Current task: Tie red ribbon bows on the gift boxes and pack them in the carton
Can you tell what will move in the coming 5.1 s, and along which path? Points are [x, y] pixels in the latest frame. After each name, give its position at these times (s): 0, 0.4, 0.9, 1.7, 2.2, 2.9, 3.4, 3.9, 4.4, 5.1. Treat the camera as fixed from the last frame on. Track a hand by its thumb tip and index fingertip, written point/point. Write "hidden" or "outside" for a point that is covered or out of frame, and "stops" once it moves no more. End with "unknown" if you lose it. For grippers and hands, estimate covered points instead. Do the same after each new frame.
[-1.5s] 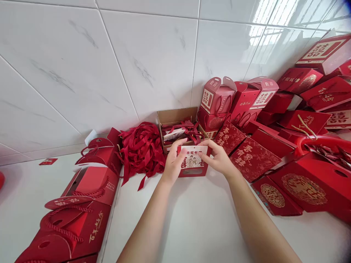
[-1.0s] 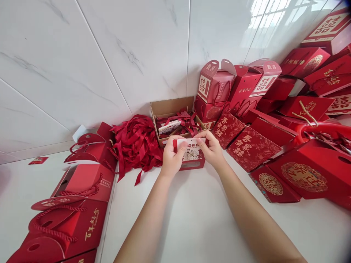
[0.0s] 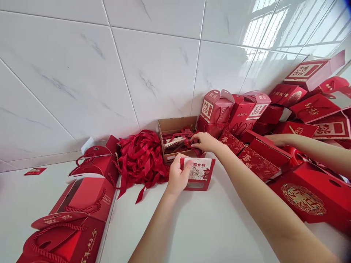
red gift box with white cartoon panel: [198, 174] [197, 174] [197, 174] [204, 194] [226, 232] [226, 217] [225, 207] [225, 203] [222, 200] [227, 196]
red ribbon strap with flower-shaped tag: hidden [188, 143] [188, 144] [207, 153] [226, 184] [223, 178] [224, 179] [223, 177] [219, 177] [219, 166]
left hand: [193, 160]/[189, 162] [193, 160]/[189, 162] [192, 160]/[189, 162] [203, 166]/[200, 167] [213, 211]/[228, 185] [214, 209]/[233, 190] [211, 204]/[228, 193] [209, 200]/[229, 192] [208, 196]/[228, 193] [213, 190]/[228, 179]
right hand: [192, 147]/[190, 143] [190, 147]/[190, 146] [194, 150]/[190, 150] [212, 149]/[206, 143] [230, 180]/[230, 176] [225, 183]/[230, 186] [225, 186]/[232, 191] [225, 183]/[230, 187] [223, 182]/[227, 189] [228, 179]/[224, 171]

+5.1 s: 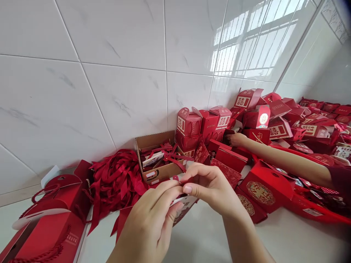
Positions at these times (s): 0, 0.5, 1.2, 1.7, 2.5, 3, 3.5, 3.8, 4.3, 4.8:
red gift box with white cartoon panel: [184, 207] [188, 210] [182, 213] [183, 210] [196, 209] [193, 217] [174, 192] [175, 193] stops
red ribbon strap with flower-shaped tag: [178, 180] [188, 196] [186, 185] [187, 185] [194, 190] [194, 187] [185, 176] [181, 179] [176, 183] [163, 184]
left hand: [174, 203]/[185, 191] [178, 212]/[192, 205] [172, 210]/[182, 197] [173, 212]/[184, 198] [181, 221]/[197, 203] [180, 214]/[191, 194] [167, 176]/[166, 176] [167, 177]/[166, 177] stops
right hand: [183, 191]/[183, 184] [190, 218]/[190, 200] [188, 203]/[190, 196] [194, 199]/[190, 199] [200, 198]/[199, 198] [195, 185]/[195, 178] [188, 189]/[186, 187] [177, 187]/[175, 184] [175, 186]/[173, 183] [175, 183]/[172, 180]

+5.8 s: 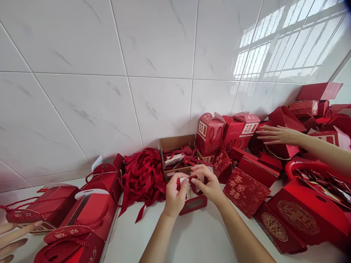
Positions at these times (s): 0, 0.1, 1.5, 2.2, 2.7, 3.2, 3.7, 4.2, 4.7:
red gift box with white cartoon panel: [192, 196] [193, 195] [210, 179] [209, 206] [208, 218] [200, 206] [203, 200] [204, 197] [204, 195]
red ribbon strap with flower-shaped tag: [190, 183] [191, 181] [201, 166] [182, 177] [194, 196] [189, 204] [188, 210] [196, 217] [198, 218]
left hand: [187, 179]/[188, 179] [187, 180]/[188, 179] [199, 178]/[195, 176] [174, 171]/[159, 161] [180, 186]/[184, 177] [195, 194]/[197, 186] [198, 204]/[200, 198] [199, 208]/[206, 202] [200, 209]/[208, 204]
right hand: [192, 179]/[192, 175] [193, 177]/[195, 171] [213, 161]/[217, 165] [200, 186]/[205, 184] [207, 201]/[213, 199] [209, 217]/[213, 217] [212, 218]/[214, 219] [209, 214]/[213, 216] [210, 213]/[213, 215]

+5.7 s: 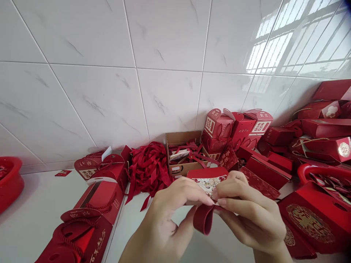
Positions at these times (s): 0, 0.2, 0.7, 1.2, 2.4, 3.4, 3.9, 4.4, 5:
red gift box with white cartoon panel: [206, 183] [208, 181] [200, 189] [201, 194] [204, 199] [207, 180] [207, 180] [207, 179] [254, 191]
red floral gift box with gold lettering: [261, 184] [261, 184] [261, 184] [261, 184] [261, 184] [254, 187] [209, 246] [178, 196] [187, 194]
red ribbon strap with flower-shaped tag: [203, 218] [203, 208] [197, 192] [196, 182] [202, 180] [209, 164] [209, 164] [211, 162] [254, 174]
left hand: [197, 209]/[214, 209] [198, 208]/[208, 189] [193, 191]/[196, 183] [191, 184]/[189, 175] [195, 179]/[187, 162] [184, 199]/[176, 174] [213, 249]/[216, 220] [172, 181]/[171, 185] [180, 178]/[181, 183]
right hand: [219, 204]/[219, 209] [219, 202]/[221, 212] [208, 196]/[211, 199] [202, 187]/[207, 192] [205, 183]/[202, 183] [261, 181]/[251, 174] [221, 248]/[223, 247] [219, 171]/[218, 167] [190, 151]/[192, 151]

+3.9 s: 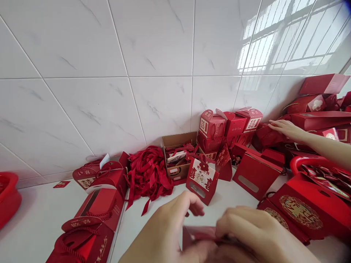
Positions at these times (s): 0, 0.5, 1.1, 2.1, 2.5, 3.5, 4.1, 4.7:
red gift box with white cartoon panel: [202, 180] [203, 179] [241, 186] stops
red floral gift box with gold lettering: [202, 240] [175, 197] [183, 194] [182, 200] [182, 200] [182, 200] [182, 200] [179, 186]
red ribbon strap with flower-shaped tag: [203, 164] [206, 162] [241, 172] stops
red ribbon strap with gold stud: hidden hidden [187, 155] [213, 222] [204, 212] [197, 203] [206, 196] [198, 179]
left hand: [208, 243]/[209, 216] [169, 183]/[169, 188] [177, 180]/[179, 185] [199, 205]/[204, 196] [198, 208]/[204, 204] [197, 190]/[197, 197] [178, 172]/[180, 169] [176, 171]/[175, 173]
right hand: [216, 242]/[216, 240] [214, 170]/[213, 166] [186, 153]/[188, 153] [210, 185]/[206, 193] [201, 212]/[202, 206] [199, 201]/[203, 197] [206, 185]/[209, 184] [192, 180]/[193, 180]

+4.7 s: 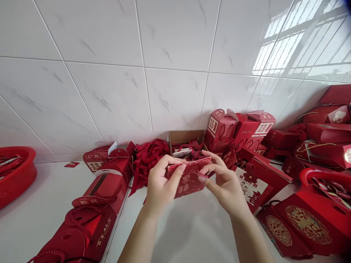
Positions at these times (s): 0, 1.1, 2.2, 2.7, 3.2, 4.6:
red floral gift box with gold lettering: [188, 178] [201, 183] [202, 185] [206, 189] [205, 187] [211, 179]
red ribbon strap with gold stud: [206, 175] [198, 173] [178, 185] [189, 189] [193, 200] [195, 196]
left hand: [184, 165]/[182, 166] [203, 183]/[193, 172] [172, 171]/[183, 167] [195, 180]/[201, 174] [193, 196]/[201, 175] [194, 191]/[195, 178]
right hand: [199, 176]/[200, 176] [202, 175]/[211, 175] [205, 194]/[214, 188] [201, 195]/[211, 189] [203, 194]/[216, 189] [208, 197]/[221, 187]

